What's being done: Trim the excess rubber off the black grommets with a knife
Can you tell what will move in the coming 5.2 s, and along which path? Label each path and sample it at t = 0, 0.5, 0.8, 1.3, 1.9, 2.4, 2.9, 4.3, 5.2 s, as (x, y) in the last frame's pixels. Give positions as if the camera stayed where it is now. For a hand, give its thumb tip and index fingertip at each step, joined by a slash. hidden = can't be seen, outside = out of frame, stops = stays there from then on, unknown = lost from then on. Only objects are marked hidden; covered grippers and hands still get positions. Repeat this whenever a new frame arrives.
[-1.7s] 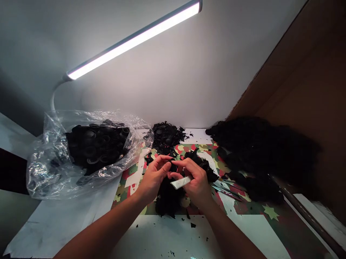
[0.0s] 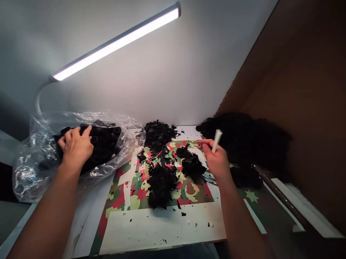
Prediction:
white-handled knife: (216, 142) (192, 145) (176, 163) (190, 151) (213, 156) (193, 177) (188, 180) (178, 169) (175, 182)
black rubber grommet: hidden (162, 154) (167, 156) (171, 151) (168, 154) (165, 155) (166, 158) (170, 159) (174, 163)
left hand: (95, 133)/(94, 130) (165, 155)/(167, 150) (172, 152)/(176, 154) (169, 151)/(171, 147) (173, 158)/(169, 150) (169, 159)/(173, 147) (169, 162)/(175, 152) (171, 162)/(171, 155) (173, 165)/(173, 165)
right hand: (201, 143)/(197, 143) (190, 150)/(188, 151) (175, 156)/(170, 156) (175, 152)/(180, 156) (198, 146)/(184, 155) (175, 161)/(174, 163) (175, 161)/(172, 165) (175, 158)/(170, 154) (178, 161)/(176, 166)

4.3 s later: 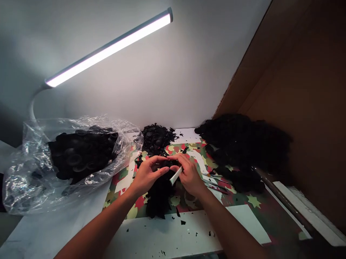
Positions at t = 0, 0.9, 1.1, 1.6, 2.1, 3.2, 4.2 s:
white-handled knife: (176, 175) (173, 190) (179, 160) (171, 155) (167, 154) (167, 173) (190, 156)
left hand: (168, 167)/(169, 161) (171, 170)/(171, 171) (168, 170)/(170, 168) (162, 165)/(164, 164) (162, 166)/(165, 166) (169, 170)/(168, 165) (165, 168)/(164, 159)
right hand: (173, 164)/(167, 159) (176, 166)/(174, 172) (174, 163)/(174, 167) (170, 159)/(169, 160) (173, 160)/(171, 160) (178, 165)/(171, 167) (178, 154)/(178, 162)

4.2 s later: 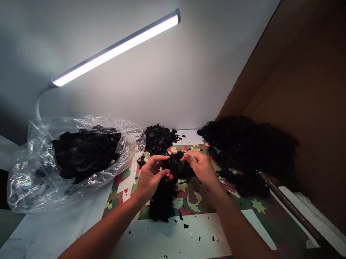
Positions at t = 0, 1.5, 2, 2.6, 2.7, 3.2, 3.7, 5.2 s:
white-handled knife: (194, 158) hidden (214, 158) (200, 183) (200, 183) (210, 168) (200, 173) (195, 188)
black rubber grommet: (166, 165) hidden (166, 170) (166, 170) (166, 170) (166, 173) (168, 171) (164, 170)
left hand: (169, 170)/(168, 160) (171, 185)/(180, 187) (169, 173)/(170, 171) (165, 169)/(167, 169) (165, 170)/(167, 169) (170, 176)/(172, 176) (170, 174)/(170, 174) (163, 171)/(166, 170)
right hand: (181, 156)/(181, 164) (184, 159)/(179, 159) (197, 150)/(184, 158) (172, 172)/(173, 175) (171, 173)/(172, 176) (181, 162)/(181, 166) (172, 172)/(173, 175) (173, 175)/(172, 180)

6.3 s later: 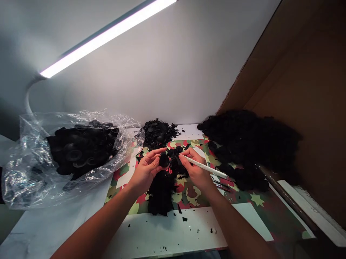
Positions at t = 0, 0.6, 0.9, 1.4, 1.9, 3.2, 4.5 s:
white-handled knife: (204, 167) (195, 177) (190, 184) (196, 176) (194, 171) (197, 161) (203, 170)
left hand: (162, 158)/(164, 150) (159, 156)/(165, 152) (170, 167)/(169, 154) (168, 166)/(168, 156) (141, 148)/(144, 150) (178, 153)/(177, 144) (176, 160)/(171, 144)
right hand: (180, 155)/(183, 161) (183, 154)/(176, 156) (171, 163)/(170, 165) (174, 159)/(173, 167) (183, 153)/(184, 159) (190, 149)/(186, 148) (182, 160)/(183, 165)

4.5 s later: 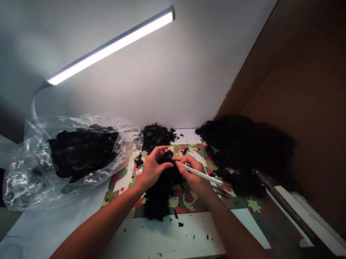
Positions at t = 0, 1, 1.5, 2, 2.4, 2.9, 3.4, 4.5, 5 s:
white-handled knife: (199, 173) (194, 162) (208, 160) (185, 162) (191, 153) (190, 161) (179, 166) (173, 166) (172, 168)
black rubber grommet: (168, 157) (170, 162) (169, 161) (170, 164) (170, 173) (167, 163) (170, 169) (170, 159) (168, 158)
left hand: (173, 163)/(168, 148) (175, 170)/(171, 148) (176, 169)/(173, 149) (179, 170)/(175, 150) (180, 178)/(180, 155) (175, 170)/(169, 149) (179, 172)/(177, 167) (170, 159)/(169, 157) (172, 149)/(166, 156)
right hand: (178, 164)/(179, 168) (192, 150)/(189, 152) (188, 153)/(186, 156) (175, 160)/(178, 165) (191, 156)/(192, 157) (179, 157)/(178, 160) (181, 161)/(180, 164) (169, 164)/(169, 159) (169, 162)/(175, 169)

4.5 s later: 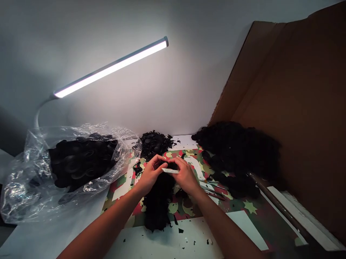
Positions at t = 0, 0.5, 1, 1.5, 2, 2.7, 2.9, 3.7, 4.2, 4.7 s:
white-handled knife: (171, 171) (170, 173) (172, 174) (204, 160) (184, 182) (182, 174) (188, 173) (185, 178) (174, 179) (182, 167)
black rubber grommet: (168, 164) (166, 163) (167, 159) (162, 166) (161, 168) (166, 172) (155, 164) (164, 171) (165, 177) (162, 175)
left hand: (167, 164)/(167, 162) (170, 154)/(164, 161) (168, 144)/(163, 154) (162, 162)/(160, 161) (163, 171)/(159, 166) (166, 176)/(161, 172) (156, 167)/(152, 162) (164, 175)/(163, 168) (167, 180)/(168, 175) (167, 182)/(163, 171)
right hand: (167, 169)/(167, 165) (167, 167)/(173, 174) (169, 172)/(176, 179) (194, 154)/(183, 158) (169, 171)/(170, 176) (172, 166)/(169, 167) (175, 163)/(174, 166) (173, 167)/(168, 167) (172, 173)/(171, 177) (175, 167)/(177, 171)

